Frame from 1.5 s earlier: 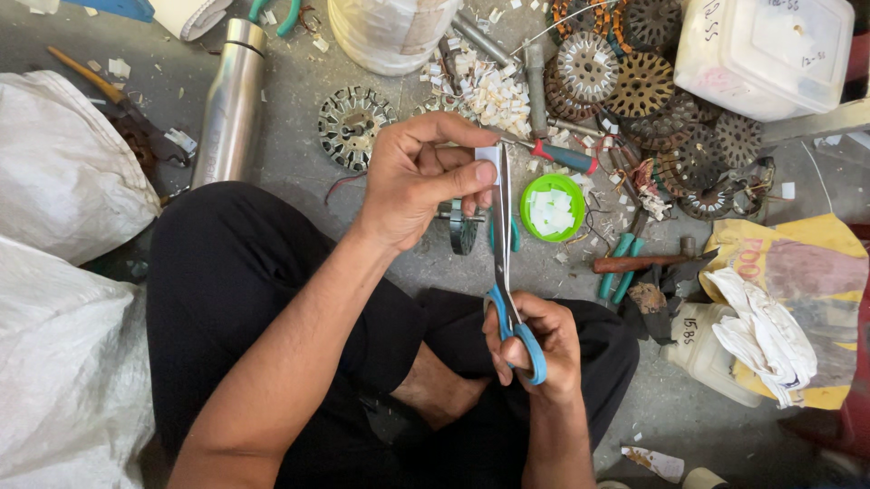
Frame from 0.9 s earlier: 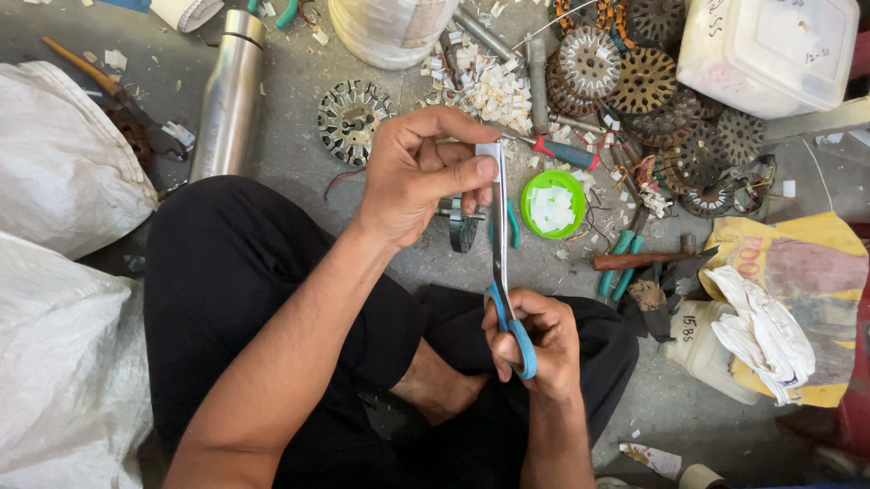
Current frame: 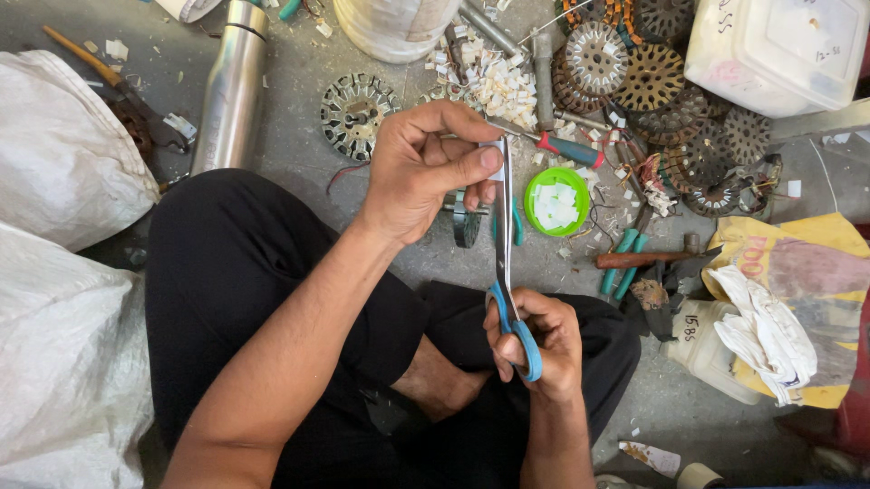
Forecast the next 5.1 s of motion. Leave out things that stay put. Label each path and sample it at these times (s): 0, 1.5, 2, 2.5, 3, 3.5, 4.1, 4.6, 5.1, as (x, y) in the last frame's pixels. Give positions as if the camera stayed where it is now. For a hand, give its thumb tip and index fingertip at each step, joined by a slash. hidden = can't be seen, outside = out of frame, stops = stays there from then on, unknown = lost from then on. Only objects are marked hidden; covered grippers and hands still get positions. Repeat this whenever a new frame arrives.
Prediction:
blue-handled scissors: (506, 276) (492, 225) (497, 223) (520, 219) (492, 255) (492, 257) (499, 254) stops
small white paper piece: (493, 158) (480, 170) (484, 172) (489, 171) (492, 186) (488, 178) (494, 176) stops
left hand: (491, 157)/(490, 143) (480, 169)/(486, 154) (483, 171)/(489, 156) (490, 175)/(501, 151) (492, 185)/(491, 167) (488, 178)/(482, 164) (492, 177)/(483, 163) stops
right hand: (506, 343)/(491, 322) (480, 254)/(497, 262) (480, 254)/(497, 276) (496, 258)/(493, 248) (492, 330)/(464, 294) (490, 325)/(471, 296) (496, 322)/(480, 292) (492, 320)/(481, 293) (489, 320)/(484, 296)

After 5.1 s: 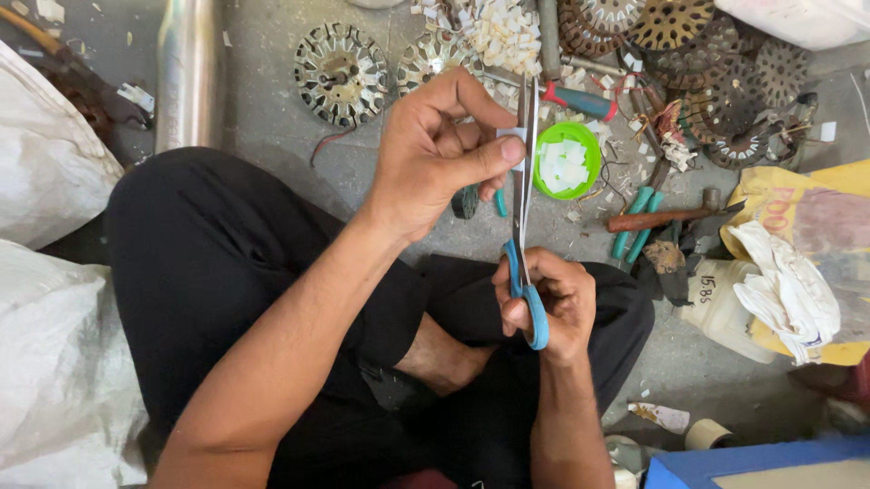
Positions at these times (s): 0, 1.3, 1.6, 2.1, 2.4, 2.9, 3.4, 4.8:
blue-handled scissors: (519, 234) (562, 215) (567, 224) (509, 242) (517, 239) (520, 250) (513, 250) (511, 252)
small white paper piece: (513, 145) (507, 147) (505, 131) (485, 138) (497, 130) (508, 140) (506, 138) (498, 132)
left hand: (516, 149)/(496, 134) (508, 153)/(517, 120) (502, 144)/(502, 110) (497, 144)/(496, 130) (504, 138)/(494, 105) (508, 148)/(514, 114) (505, 144)/(493, 119) (498, 137)/(491, 117)
right hand: (509, 307)/(501, 278) (549, 286)/(525, 260) (565, 305)/(521, 270) (489, 302)/(492, 278) (498, 302)/(494, 278) (518, 320)/(495, 284) (513, 332)/(490, 297) (507, 322)/(498, 298)

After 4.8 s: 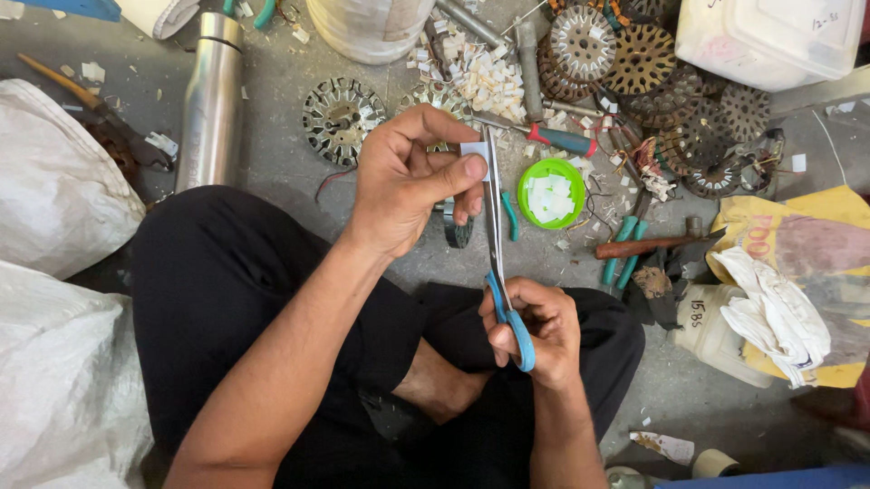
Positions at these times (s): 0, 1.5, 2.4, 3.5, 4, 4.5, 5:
blue-handled scissors: (496, 266) (491, 240) (493, 263) stops
small white paper piece: (474, 159) (477, 178) (517, 228) (521, 240) (512, 249) (518, 237) (511, 242)
left hand: (474, 163)/(468, 146) (478, 181)/(482, 156) (512, 221)/(515, 214) (511, 240)/(518, 230) (506, 235)/(503, 239) (515, 237)/(512, 232) (511, 248)/(511, 244)
right hand: (495, 332)/(488, 311) (479, 266)/(500, 262) (527, 231)/(535, 223) (515, 242)/(522, 233) (526, 256)/(526, 253) (524, 243)/(524, 236) (509, 240)/(511, 245)

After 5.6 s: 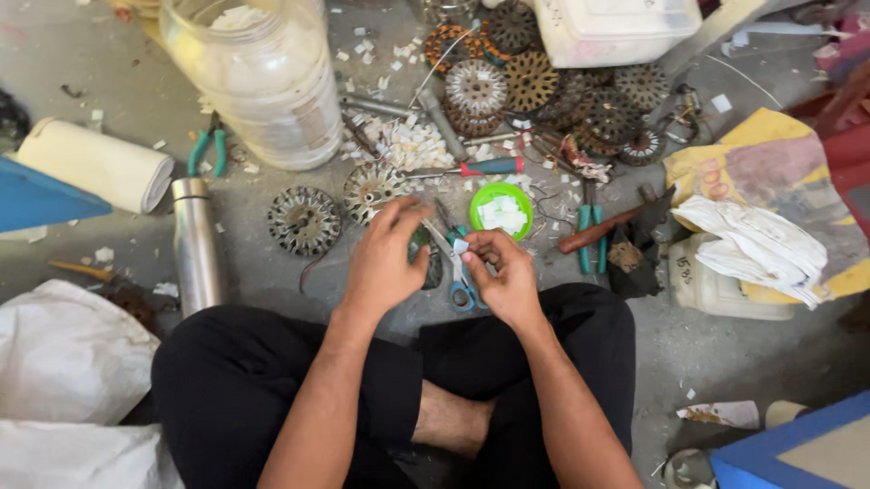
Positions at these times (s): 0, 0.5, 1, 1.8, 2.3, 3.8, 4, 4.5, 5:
blue-handled scissors: (455, 268) (455, 268) (455, 268) (455, 268) (455, 268) (455, 268) (455, 268) (455, 268) (481, 244)
small white paper piece: (461, 246) (436, 252) (432, 253) hidden hidden hidden hidden hidden hidden
small white paper piece: hidden hidden hidden hidden hidden (463, 234) (476, 228) (461, 215) (424, 198)
left hand: (429, 248)/(429, 217) (432, 239)/(415, 237) (426, 239)/(418, 243) (437, 244)/(413, 227) (441, 235)/(428, 216) (455, 222)/(457, 220) (468, 235)/(465, 227) (462, 214)/(458, 211) (420, 205)/(420, 182)
right hand: (464, 256)/(467, 243) (439, 254)/(443, 246) (436, 258)/(439, 246) (497, 219)/(500, 209) (509, 211)/(509, 201) (474, 239)/(473, 233) (482, 226)/(487, 220) (476, 216)/(473, 209) (494, 267)/(502, 254)

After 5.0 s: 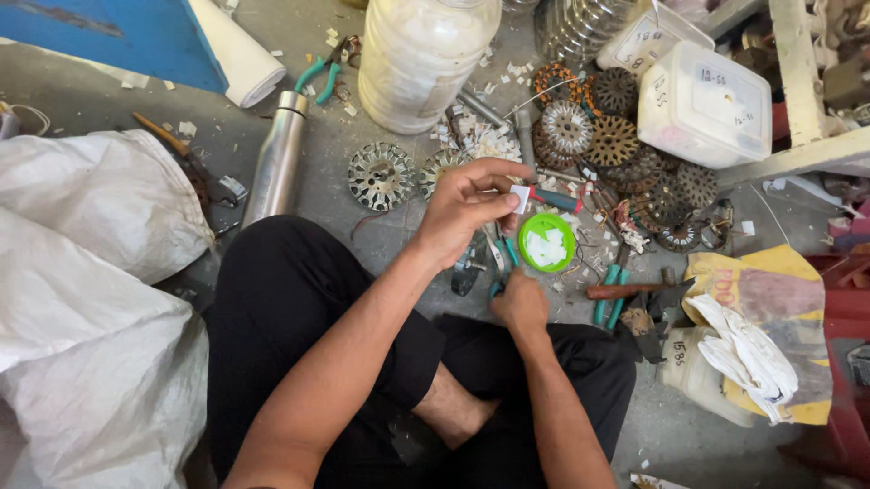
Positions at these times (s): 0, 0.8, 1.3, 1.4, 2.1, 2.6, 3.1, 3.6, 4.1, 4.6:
blue-handled scissors: (500, 266) (538, 312) (541, 312) (541, 312) (546, 316) (548, 318) (561, 302) (544, 306) stops
left hand: (513, 203)/(522, 183) (524, 213)/(525, 195) (524, 209)/(527, 191) (524, 210)/(527, 192) (522, 212)/(524, 193) (513, 205)/(518, 188) (510, 202)/(517, 181) (522, 212)/(519, 197) stops
right hand: (500, 292)/(511, 283) (542, 377)/(514, 353) (544, 377)/(542, 324) (543, 377)/(542, 324) (538, 374)/(529, 357) (539, 377)/(529, 358) (568, 356)/(530, 338) (556, 363)/(522, 342) (544, 356)/(520, 342) (550, 358)/(521, 343)

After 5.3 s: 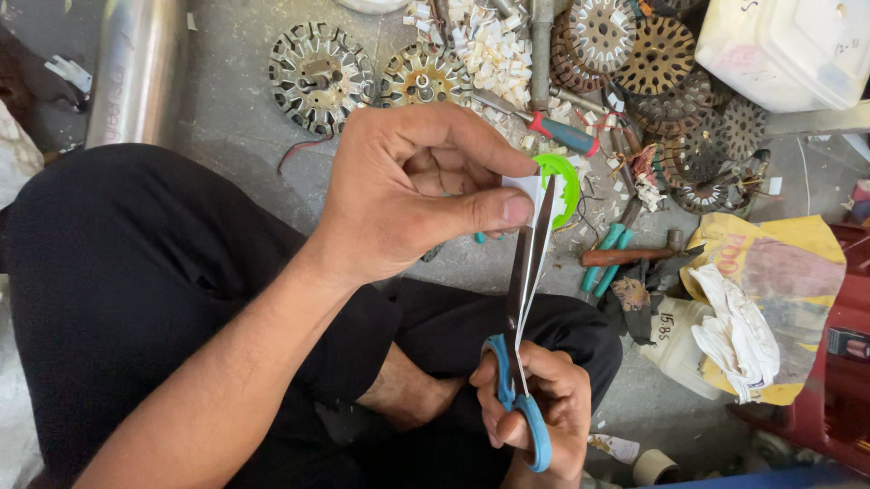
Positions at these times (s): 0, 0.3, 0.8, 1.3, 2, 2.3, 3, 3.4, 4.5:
blue-handled scissors: (515, 326) (517, 327) (516, 329) (508, 266) (474, 241) stops
small white paper piece: (519, 197) (521, 198) (518, 202) (520, 192) (506, 369) outside outside outside (520, 253)
left hand: (519, 207)/(510, 183) (518, 208)/(515, 185) (516, 209)/(512, 189) (516, 204)/(538, 162) (490, 362)/(499, 340) outside outside outside (512, 251)/(511, 233)
right hand: (512, 427)/(487, 364) (514, 425)/(483, 374) (510, 426)/(485, 379) (474, 301)/(490, 290) (539, 392)/(545, 384) outside outside outside (530, 268)/(544, 259)

